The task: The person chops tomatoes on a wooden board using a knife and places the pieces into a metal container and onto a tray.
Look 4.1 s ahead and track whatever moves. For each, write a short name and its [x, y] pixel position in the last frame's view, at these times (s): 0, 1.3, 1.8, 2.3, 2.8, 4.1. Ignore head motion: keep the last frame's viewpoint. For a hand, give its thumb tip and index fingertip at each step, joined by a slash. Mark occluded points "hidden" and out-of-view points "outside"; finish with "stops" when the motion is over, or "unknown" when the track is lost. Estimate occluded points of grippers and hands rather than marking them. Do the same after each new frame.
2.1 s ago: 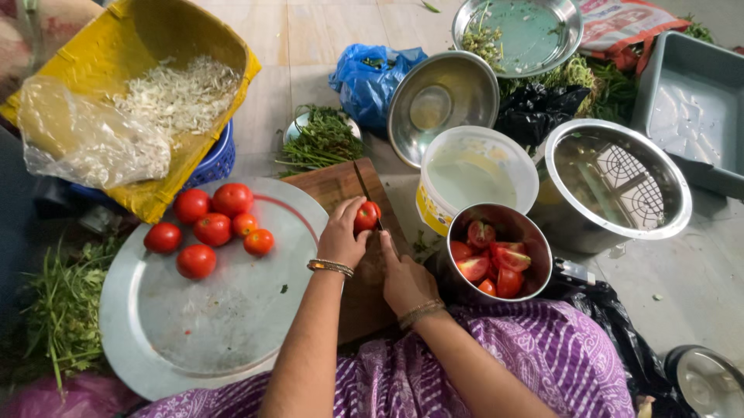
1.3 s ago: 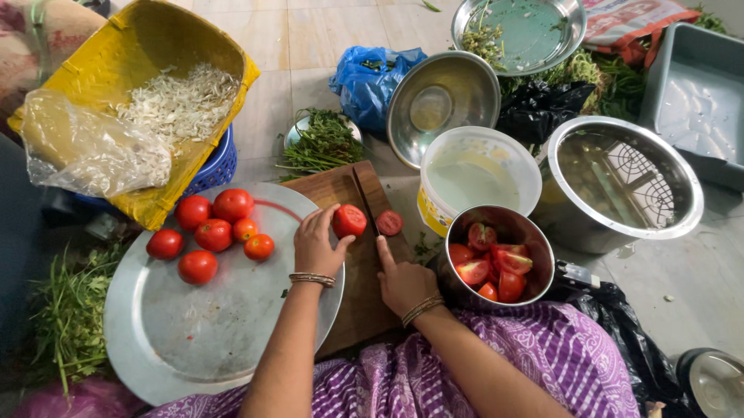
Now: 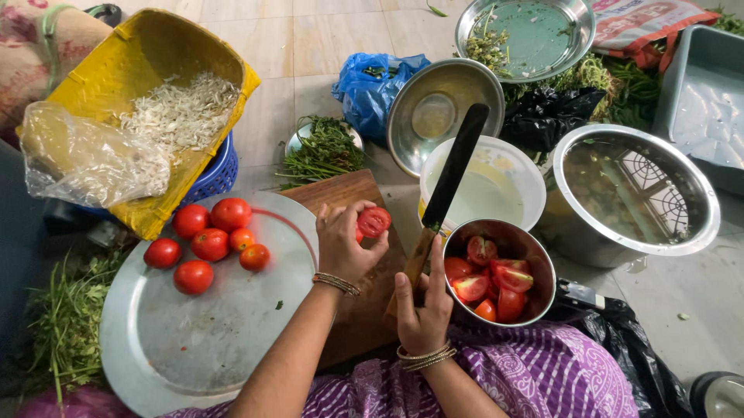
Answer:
black-bladed knife with wooden handle: [435, 216] [377, 249] [374, 265] [358, 257] [359, 245] [392, 238]
tomato top slice: [373, 221] [336, 129] stops
left hand: [385, 233]/[372, 207] [362, 247]/[339, 219] [353, 246]/[340, 214] [353, 236]/[335, 213] [358, 239]/[337, 218] [385, 253]/[366, 220]
right hand: [402, 274]/[443, 238] [389, 299]/[396, 261] [387, 319]/[389, 275] [375, 313]/[373, 269] [376, 295]/[370, 257] [389, 294]/[404, 252]

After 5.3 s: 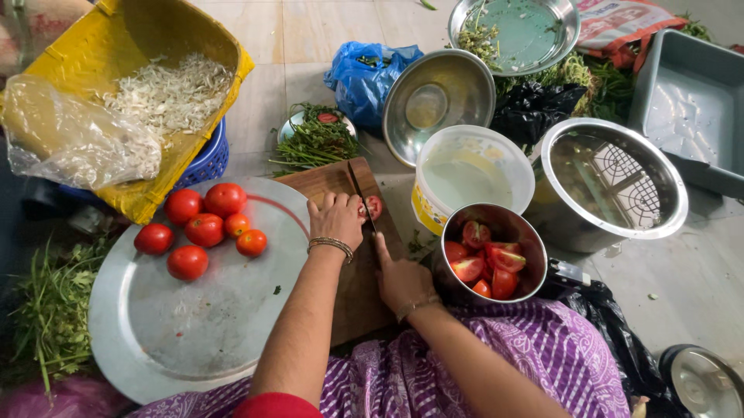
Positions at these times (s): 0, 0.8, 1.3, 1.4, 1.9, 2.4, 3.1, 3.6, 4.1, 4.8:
black-bladed knife with wooden handle: [370, 222] [383, 234] [388, 220] [390, 219] [390, 215] [382, 232] [352, 231] [364, 208] [396, 237] [369, 238]
red tomato: [367, 208] [360, 201] [345, 214] [345, 214] [345, 214] [345, 214] [345, 214] [345, 214] [343, 222] [350, 214]
left hand: [362, 221]/[357, 203] [375, 221]/[358, 196] [407, 220]/[413, 195] [406, 221]/[394, 193] [359, 179]/[353, 172] [447, 198]/[448, 171] [406, 212]/[401, 203] [460, 146]/[449, 137] [360, 236]/[326, 198] [342, 228]/[339, 200]
right hand: [379, 274]/[382, 233] [381, 294]/[393, 249] [389, 285]/[403, 239] [389, 284]/[403, 239] [386, 273]/[402, 229] [379, 286]/[386, 249] [354, 310]/[357, 294] [368, 288]/[374, 255] [382, 280]/[406, 240] [375, 293]/[380, 249]

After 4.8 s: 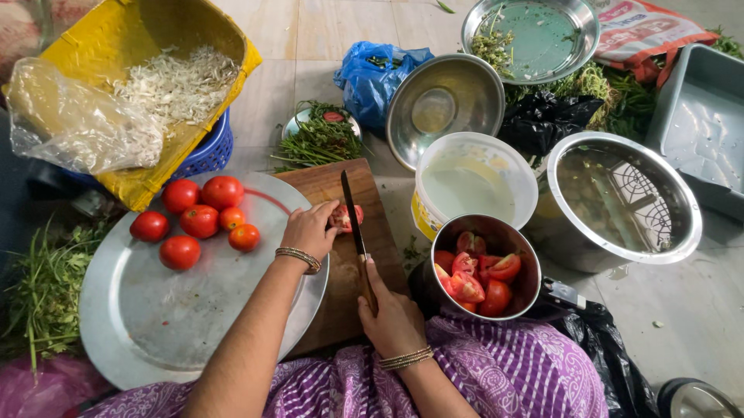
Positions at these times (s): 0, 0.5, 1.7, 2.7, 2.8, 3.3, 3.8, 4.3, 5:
black-bladed knife with wooden handle: [359, 244] [344, 225] [376, 232] [402, 224] [406, 225] [388, 237] [367, 241] [368, 235] [365, 240]
red tomato: [345, 217] [344, 214] [357, 213] [359, 178] [361, 161] [488, 273] [479, 261] stops
small orange-red tomato: [244, 237] [244, 237] [244, 237] [244, 237] [244, 237] [244, 237] [244, 237] [325, 217] [356, 219]
left hand: [336, 230]/[335, 202] [337, 229]/[334, 203] [356, 226]/[355, 197] [374, 180]/[369, 167] [378, 162]/[370, 146] [490, 288]/[516, 239] [314, 225]/[293, 187] [328, 229]/[311, 202] [349, 232]/[342, 212]
right hand: [361, 301]/[370, 256] [347, 264]/[351, 234] [372, 294]/[387, 253] [388, 270]/[408, 239] [389, 261]/[412, 227] [375, 300]/[390, 270] [365, 295]/[384, 257] [376, 284]/[388, 248] [383, 302]/[384, 262]

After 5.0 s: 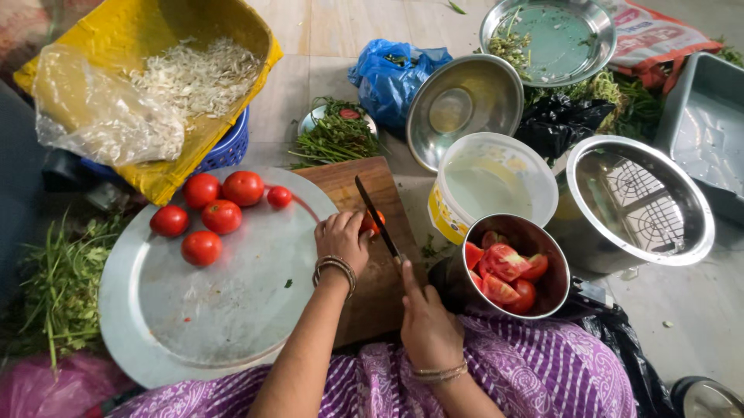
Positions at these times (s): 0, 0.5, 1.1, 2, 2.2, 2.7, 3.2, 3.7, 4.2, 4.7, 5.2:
black-bladed knife with wooden handle: [388, 242] [378, 243] [378, 248] [354, 258] [339, 273] [319, 266] [300, 251] [314, 303] [376, 254] [406, 240] [392, 235]
small orange-red tomato: [372, 221] [370, 219] [355, 221] stops
small orange-red tomato: [279, 196] [279, 196] [273, 189] [315, 231] [304, 246] [296, 244] [291, 240] [286, 241] [298, 246] [384, 257] [379, 269]
left hand: [368, 233]/[361, 213] [365, 227]/[357, 206] [313, 202]/[292, 175] [322, 237]/[310, 217] [310, 249]/[302, 226] [299, 247]/[292, 232] [294, 238]/[284, 230] [285, 239]/[281, 219] [304, 256]/[292, 226] [384, 262]/[385, 242] [229, 253]/[185, 233]
right hand: [406, 303]/[408, 263] [388, 306]/[390, 264] [377, 295]/[391, 251] [365, 319]/[370, 267] [356, 334]/[355, 282] [332, 321]/[331, 270] [307, 311]/[307, 260] [341, 368]/[331, 313] [391, 315]/[398, 259] [399, 281]/[417, 242] [392, 289]/[406, 247]

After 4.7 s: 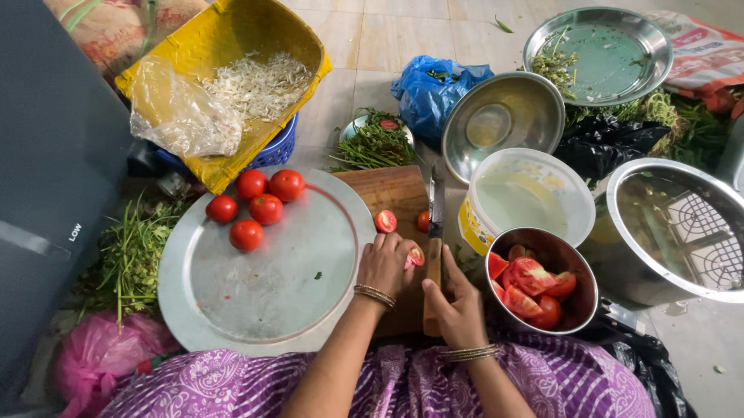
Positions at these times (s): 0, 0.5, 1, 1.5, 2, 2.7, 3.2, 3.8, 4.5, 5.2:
black-bladed knife with wooden handle: [435, 244] [421, 238] [426, 255] [449, 279] [443, 335] [445, 340] [443, 343] [438, 329] [440, 360] [481, 398]
red tomato: [245, 235] [245, 232] [399, 265] [425, 301] [402, 271] [402, 260] [400, 262] [403, 260] [408, 271] [415, 277]
left hand: [412, 264]/[414, 245] [268, 243]/[231, 221] [405, 281]/[394, 246] [435, 326]/[423, 282] [410, 295]/[400, 259] [405, 277]/[398, 250] [410, 282]/[399, 255] [405, 281]/[399, 255] [410, 288]/[400, 264] [403, 297]/[409, 257]
right hand: [426, 283]/[445, 247] [417, 290]/[434, 251] [433, 303]/[447, 270] [451, 327]/[469, 294] [457, 401]/[466, 347] [460, 407]/[465, 359] [456, 416]/[461, 365] [451, 395]/[448, 345] outside/[453, 369] outside

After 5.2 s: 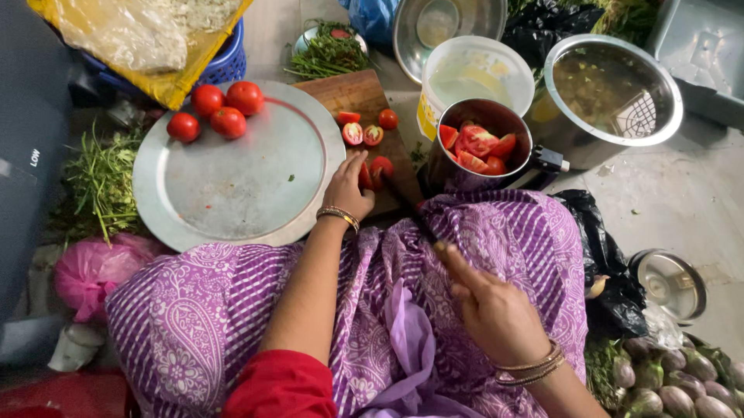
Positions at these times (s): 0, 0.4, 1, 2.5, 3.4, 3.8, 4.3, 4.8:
black-bladed knife with wooden handle: [427, 232] [429, 218] [408, 214] [406, 223] [453, 151] [442, 153] [461, 147] [585, 153]
red tomato: [375, 173] [384, 182] [372, 173] [376, 173] [391, 175] [393, 174] [380, 164] [503, 137]
left hand: [366, 187]/[365, 149] [369, 199]/[389, 161] [378, 192]/[362, 163] [376, 189]/[366, 163] [386, 198]/[377, 155] [403, 193]/[389, 152] [398, 171]/[381, 151] [502, 176]/[500, 116]
right hand: [453, 289]/[442, 245] [451, 268]/[452, 228] [426, 264]/[423, 226] [439, 278]/[420, 229] [467, 219]/[476, 175] [453, 211]/[465, 173] [462, 208]/[476, 170] [541, 210]/[580, 184]

